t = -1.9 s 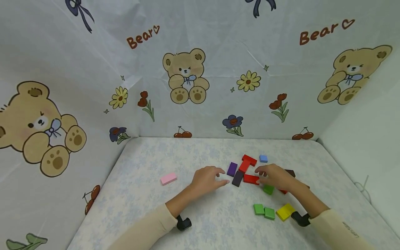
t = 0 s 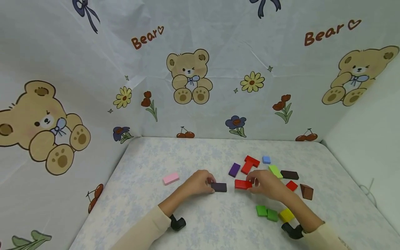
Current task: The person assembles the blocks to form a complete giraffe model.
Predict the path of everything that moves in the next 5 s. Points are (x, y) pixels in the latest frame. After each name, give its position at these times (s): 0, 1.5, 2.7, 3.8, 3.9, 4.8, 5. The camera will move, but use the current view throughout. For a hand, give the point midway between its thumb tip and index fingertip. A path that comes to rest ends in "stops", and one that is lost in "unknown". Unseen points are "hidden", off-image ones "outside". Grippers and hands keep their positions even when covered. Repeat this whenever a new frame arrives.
dark gray rectangular block: (219, 187) (201, 192) stops
red rectangular block: (243, 185) (208, 203) (201, 201) stops
left hand: (218, 189) (199, 194) stops
right hand: (250, 188) (213, 207) (211, 205) (210, 204) (210, 204) (237, 171) (239, 170)

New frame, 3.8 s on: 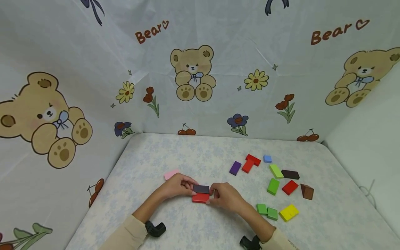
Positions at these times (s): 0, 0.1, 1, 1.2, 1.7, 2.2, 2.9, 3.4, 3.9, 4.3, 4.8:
purple rectangular block: (235, 168) (235, 168) (235, 169) (235, 168) (235, 169) (231, 170) (225, 180) (219, 189) stops
right hand: (211, 201) (211, 201) (238, 170) (240, 168) (240, 168) (237, 171) (231, 182) (226, 192) stops

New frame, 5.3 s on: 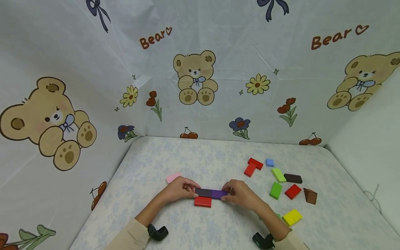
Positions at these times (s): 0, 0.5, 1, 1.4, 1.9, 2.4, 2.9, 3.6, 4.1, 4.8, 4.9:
red rectangular block: (250, 169) (250, 169) (250, 169) (250, 169) (250, 171) (251, 170) (249, 171) (248, 172) (242, 176) (233, 194) (232, 196)
right hand: (224, 197) (226, 194) (235, 184) (248, 176) (256, 170) (255, 169) (254, 173) (255, 175) (250, 179) (241, 197) (240, 200)

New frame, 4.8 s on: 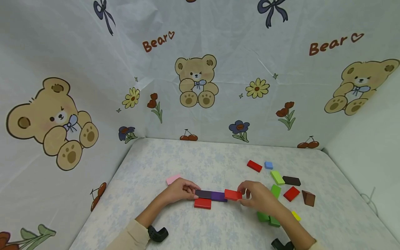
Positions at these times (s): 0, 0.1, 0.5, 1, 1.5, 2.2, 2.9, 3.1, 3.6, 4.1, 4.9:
red rectangular block: (233, 195) (232, 197) (226, 205) (223, 208) (222, 207) (218, 206) stops
right hand: (241, 199) (240, 201) (233, 209) (230, 212) (229, 212) (226, 211) (226, 210) (226, 210) (226, 209) (239, 189) (254, 166)

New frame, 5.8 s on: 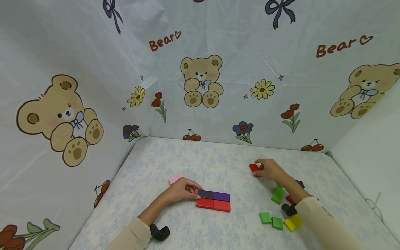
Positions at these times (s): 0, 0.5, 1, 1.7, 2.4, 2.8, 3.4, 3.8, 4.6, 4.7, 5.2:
red rectangular block: (255, 169) (254, 171) (248, 173) (235, 190) (215, 212) (208, 222) (205, 225) (203, 221) (199, 216) stops
right hand: (257, 170) (257, 174) (252, 176) (238, 194) (217, 216) (210, 226) (208, 231) (205, 230) (203, 225) stops

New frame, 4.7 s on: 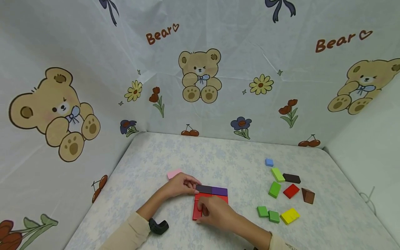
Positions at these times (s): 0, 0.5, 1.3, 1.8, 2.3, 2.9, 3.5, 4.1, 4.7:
yellow rectangular block: (290, 216) (290, 216) (290, 216) (290, 216) (290, 216) (290, 216) (291, 216) (293, 214) (284, 209)
right hand: (201, 219) (202, 218) (227, 200) (260, 196) (287, 203) (297, 216) (295, 222) (296, 221) (287, 212)

